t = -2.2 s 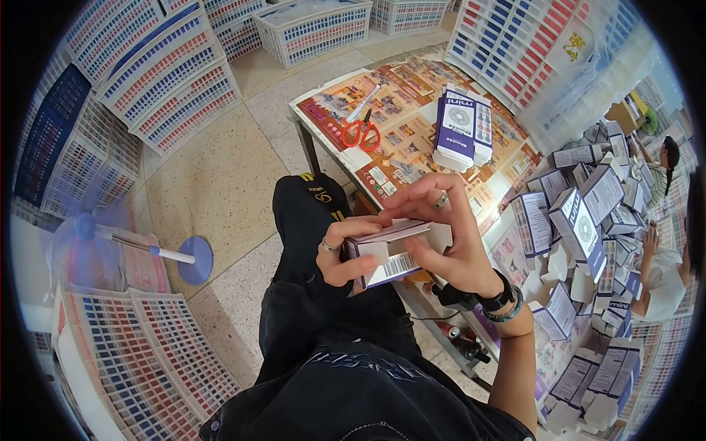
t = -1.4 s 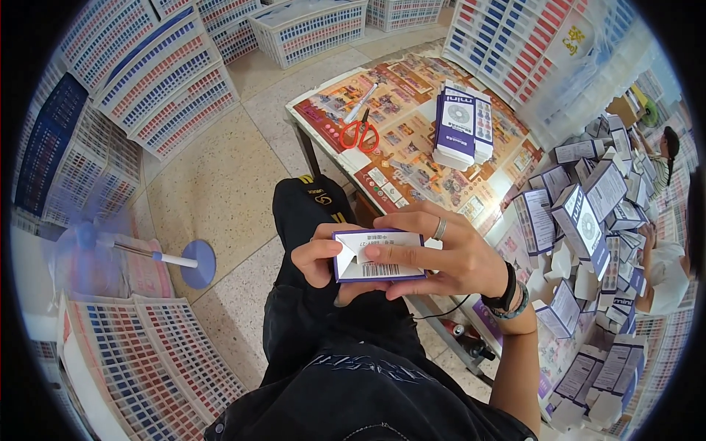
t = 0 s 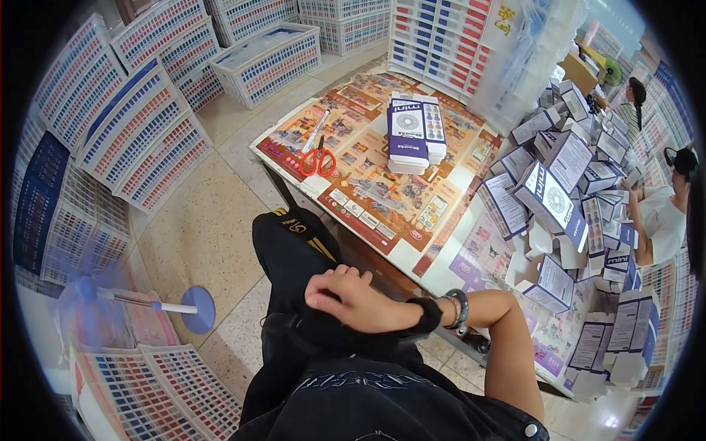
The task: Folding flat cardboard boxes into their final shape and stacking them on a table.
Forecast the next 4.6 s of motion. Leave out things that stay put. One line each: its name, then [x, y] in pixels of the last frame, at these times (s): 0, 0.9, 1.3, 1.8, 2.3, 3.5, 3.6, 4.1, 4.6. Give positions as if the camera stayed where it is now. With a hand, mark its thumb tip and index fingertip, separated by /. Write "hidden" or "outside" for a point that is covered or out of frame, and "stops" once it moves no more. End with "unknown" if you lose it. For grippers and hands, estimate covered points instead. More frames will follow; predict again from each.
purple and white mini fan box: [416, 129] [416, 129] [416, 129] [415, 126] [416, 125] [335, 268] [344, 265] [359, 261] [352, 270]
left hand: [377, 276]/[379, 257] [350, 286]/[351, 259] [357, 256]/[345, 225] [318, 285]/[300, 200] [253, 240]/[286, 193] [321, 334]/[343, 216] [346, 329]/[350, 212] [369, 286]/[319, 267] [326, 271]/[324, 237]
right hand: [316, 310]/[323, 307] [331, 334]/[339, 314] [333, 290]/[352, 273] [408, 165]/[407, 139] [422, 159]/[414, 151] [346, 293]/[343, 215] [351, 284]/[356, 222] [358, 251]/[365, 186] [372, 300]/[341, 255]

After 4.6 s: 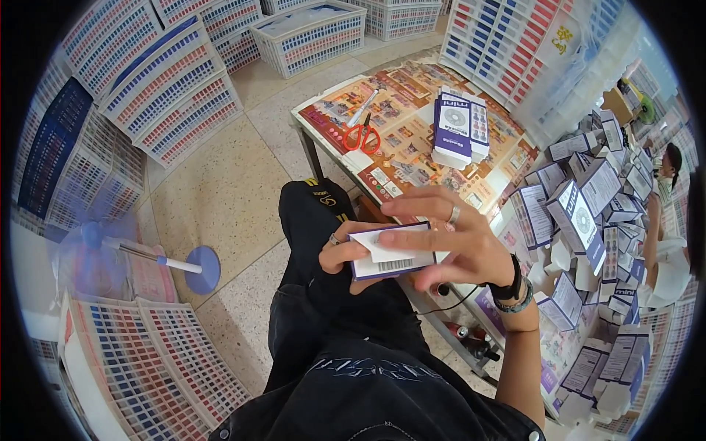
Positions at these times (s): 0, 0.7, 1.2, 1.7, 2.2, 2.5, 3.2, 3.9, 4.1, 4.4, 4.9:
purple and white mini fan box: [392, 250] [392, 256] [407, 253] [459, 212] [641, 139] hidden hidden hidden hidden hidden hidden
purple and white mini fan box: [461, 125] [461, 125] [461, 125] [461, 125] [461, 121] [466, 139] [352, 247] [392, 242] [398, 245] [389, 252] [388, 237]
left hand: [363, 248]/[362, 213] [390, 290]/[357, 257] [406, 288]/[367, 246] [442, 258]/[425, 198] [450, 153]/[465, 129] [438, 173]/[447, 166] [318, 246]/[336, 185] [398, 276]/[354, 216] [395, 274]/[377, 235] [399, 278]/[371, 254] [392, 278]/[357, 230]
right hand: [416, 282]/[394, 231] [413, 300]/[390, 252] [417, 281]/[398, 248] [465, 249]/[465, 208] [632, 167]/[646, 162] [547, 139]/[545, 131] [400, 241]/[383, 196] [408, 236]/[434, 174] [415, 236]/[418, 176] [413, 242]/[396, 217] [406, 285]/[390, 230]

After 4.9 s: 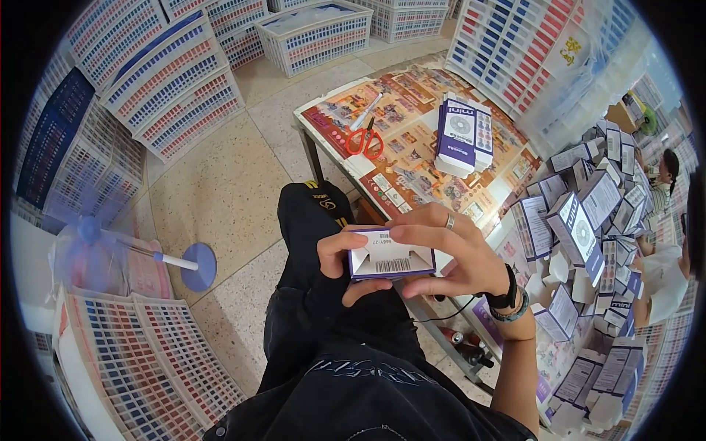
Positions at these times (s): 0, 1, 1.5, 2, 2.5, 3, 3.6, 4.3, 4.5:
purple and white mini fan box: [464, 132] [461, 145] [387, 221] [398, 245] [414, 254] [405, 251] [447, 228] hidden hidden
purple and white mini fan box: hidden [467, 134] [467, 134] [467, 134] [467, 134] [467, 134] [467, 134] [470, 161] [452, 171]
left hand: [392, 288]/[358, 240] [438, 183]/[445, 173] [315, 250]/[376, 178] [386, 311]/[406, 211] [414, 282]/[391, 255] [404, 283]/[369, 244] [422, 272]/[395, 190] [431, 194]/[443, 180] [398, 251]/[396, 199]
right hand: [406, 298]/[393, 243] [561, 138]/[558, 131] [424, 216]/[420, 161] [417, 264]/[426, 242] [446, 240]/[441, 188] [424, 294]/[407, 237] [461, 255]/[463, 210] [530, 153]/[527, 153] [473, 168]/[478, 129]

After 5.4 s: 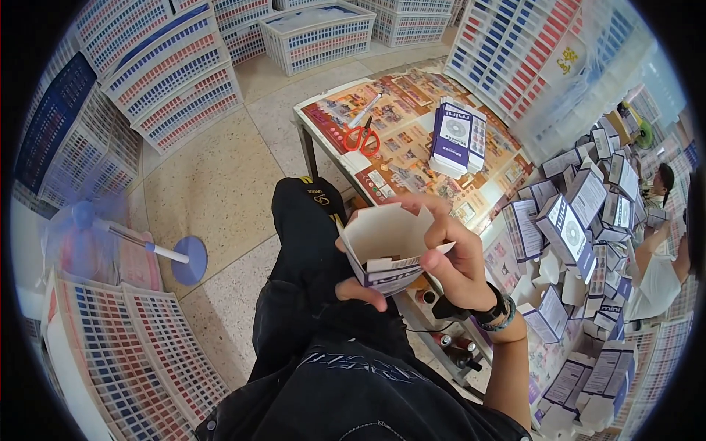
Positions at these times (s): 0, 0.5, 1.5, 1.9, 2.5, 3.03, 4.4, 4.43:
purple and white mini fan box: [392, 248] [400, 251] [416, 236] [452, 210] [478, 180] [648, 178] hidden hidden
purple and white mini fan box: [459, 136] [459, 136] [459, 136] [459, 136] [459, 136] [462, 133] [377, 251] [382, 250]
left hand: [365, 303]/[386, 212] [397, 282]/[378, 248] [403, 275]/[380, 233] [426, 259]/[414, 179] [458, 216]/[462, 163] [448, 182]/[465, 139] [349, 305]/[405, 210] [361, 314]/[412, 218]
right hand: [415, 274]/[427, 253] [434, 237]/[428, 187] [418, 274]/[412, 226] [455, 242]/[456, 204] [483, 222]/[504, 186] [641, 209]/[658, 226] [396, 253]/[398, 189] [393, 257]/[399, 192]

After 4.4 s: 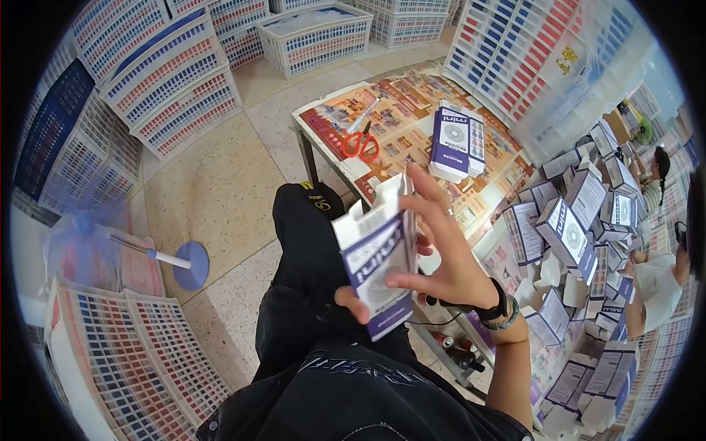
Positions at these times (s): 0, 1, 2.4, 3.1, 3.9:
purple and white mini fan box: [378, 262] [394, 243] [618, 149] [589, 158] [589, 158]
purple and white mini fan box: [458, 140] [458, 140] [452, 146] [367, 214] [421, 235]
left hand: [360, 323]/[410, 226] [400, 278]/[378, 247] [440, 193]/[446, 169] [306, 222]/[341, 180] [408, 274]/[380, 212]
right hand: [391, 266]/[395, 201] [419, 246]/[411, 215] [604, 166]/[614, 157] [429, 221]/[419, 183] [435, 225]/[454, 186]

